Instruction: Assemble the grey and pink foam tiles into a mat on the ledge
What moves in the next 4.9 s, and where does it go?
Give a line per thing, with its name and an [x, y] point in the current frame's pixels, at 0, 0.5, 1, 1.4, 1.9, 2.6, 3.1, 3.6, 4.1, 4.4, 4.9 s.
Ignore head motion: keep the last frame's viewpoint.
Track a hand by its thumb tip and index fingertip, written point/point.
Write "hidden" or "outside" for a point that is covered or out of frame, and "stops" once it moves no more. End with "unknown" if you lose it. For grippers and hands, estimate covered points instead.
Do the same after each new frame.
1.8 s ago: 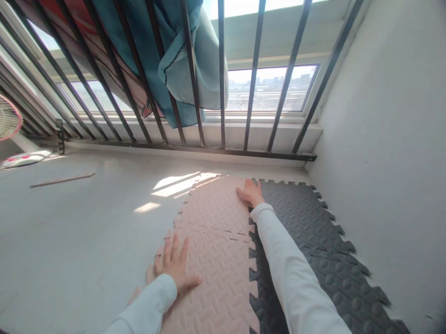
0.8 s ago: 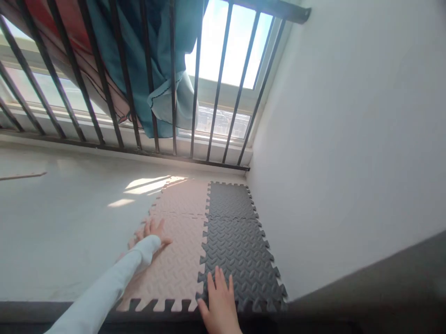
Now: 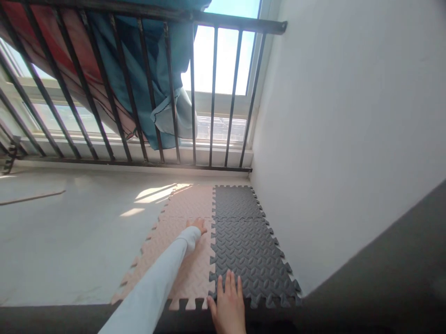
pink foam tile: [173, 255] [173, 255] [173, 255] [173, 255] [173, 255] [173, 255] [173, 255] [173, 255] [173, 255] [176, 251] [174, 244]
left hand: [204, 230]/[206, 221] [197, 290]/[188, 270] [197, 306]/[192, 283] [194, 306]/[193, 288] unknown
right hand: [208, 294]/[220, 276] [217, 293]/[220, 277] [221, 317]/[217, 289] [220, 317]/[217, 288] [220, 320]/[217, 288] [220, 319]/[217, 289] [220, 321]/[217, 289] [220, 321]/[217, 288] [220, 322]/[217, 289] stops

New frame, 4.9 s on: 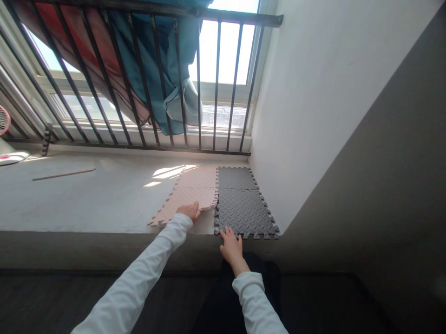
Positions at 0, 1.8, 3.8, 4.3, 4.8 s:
pink foam tile: [188, 203] [60, 127] hidden [119, 219] [131, 225]
pink foam tile: [197, 177] [114, 197] [116, 236] [147, 222] [147, 222]
left hand: [197, 209]/[196, 208] [37, 53]/[29, 42] unknown
right hand: [224, 247]/[220, 231] [223, 246]/[220, 230] [176, 235]/[172, 237] [175, 247]/[172, 239] [203, 239]/[199, 235]

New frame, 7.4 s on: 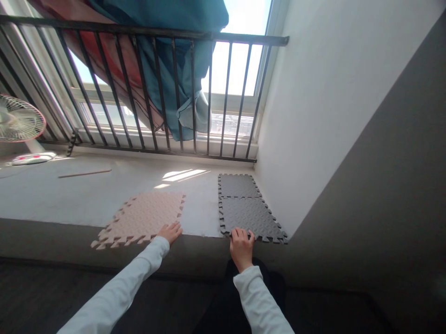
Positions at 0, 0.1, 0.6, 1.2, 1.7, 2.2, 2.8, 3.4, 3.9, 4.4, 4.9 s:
grey foam tile: [249, 217] [249, 217] [249, 218] [249, 219] [246, 223] stops
grey foam tile: [238, 186] [238, 186] [239, 185] [238, 185] [237, 188] [238, 188] [237, 187] [238, 187] [242, 178] [219, 163] [146, 212]
left hand: [173, 233]/[183, 233] [170, 234]/[180, 231] [169, 230]/[173, 229] [169, 230]/[174, 227] [197, 228]/[201, 224] [205, 229]/[210, 222] [213, 206]/[215, 204] [219, 200]/[220, 198] [224, 176]/[227, 178] [205, 150]/[205, 150] [95, 232]/[97, 235]
right hand: [233, 237]/[230, 235] [233, 237]/[230, 235] [233, 238]/[231, 236] [233, 238]/[230, 237] [227, 248]/[225, 245] [222, 247]/[227, 234] [234, 237]/[244, 222] [233, 238]/[242, 222] [234, 238]/[242, 222] [235, 238]/[243, 221] [238, 235]/[244, 221]

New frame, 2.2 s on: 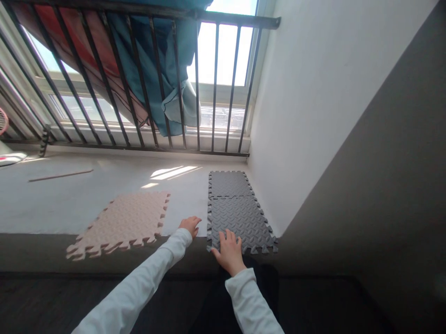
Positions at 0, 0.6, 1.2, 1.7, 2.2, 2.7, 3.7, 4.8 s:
grey foam tile: [230, 184] [229, 183] [230, 183] [234, 173] [208, 158] [130, 215] [122, 220] [123, 221]
left hand: [196, 228]/[202, 221] [205, 203]/[208, 202] [211, 196]/[212, 195] [216, 172]/[218, 174] [192, 145]/[193, 146] [69, 242]/[73, 244] [142, 245]/[150, 238] [164, 242]/[168, 240]
right hand: [214, 246]/[220, 232] [227, 235]/[237, 219] [226, 236]/[235, 218] [227, 236]/[235, 218] [228, 235]/[236, 217] [231, 232]/[238, 218] [221, 239]/[218, 231] [221, 239]/[217, 232]

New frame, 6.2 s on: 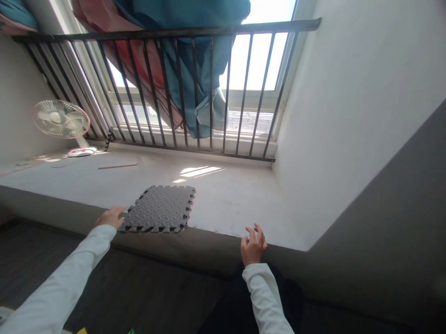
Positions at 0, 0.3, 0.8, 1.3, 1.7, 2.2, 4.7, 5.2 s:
grey foam tile: [172, 199] [159, 206] stops
right hand: [248, 237]/[245, 228] [249, 239]/[246, 230] [250, 239]/[246, 231] [249, 239]/[246, 231] [249, 239]/[246, 231] [250, 240]/[246, 231] [242, 239]/[237, 230] [232, 248]/[225, 240]

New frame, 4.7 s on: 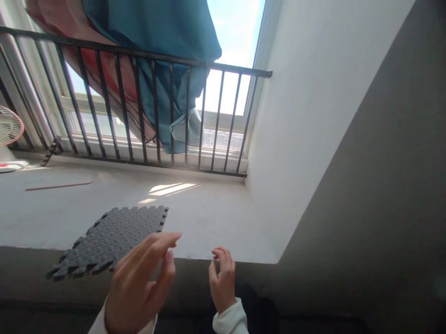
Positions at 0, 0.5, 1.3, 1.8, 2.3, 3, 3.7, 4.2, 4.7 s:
grey foam tile: [116, 238] [116, 238] [171, 236] [224, 240] [223, 238] [228, 236] [237, 235] stops
left hand: [163, 268]/[175, 245] [146, 260]/[141, 264] [205, 246]/[202, 248] [224, 265]/[221, 258] [205, 272]/[205, 263] [206, 264]/[209, 255] [216, 263]/[219, 257] [219, 262]/[219, 256] [219, 259]/[217, 256]
right hand: [216, 262]/[211, 253] [206, 275]/[198, 267] [229, 261]/[228, 252] [265, 271]/[263, 264] [247, 274]/[244, 263] [253, 271]/[250, 264] [258, 277]/[256, 257] [255, 276]/[255, 256] [250, 270]/[254, 256]

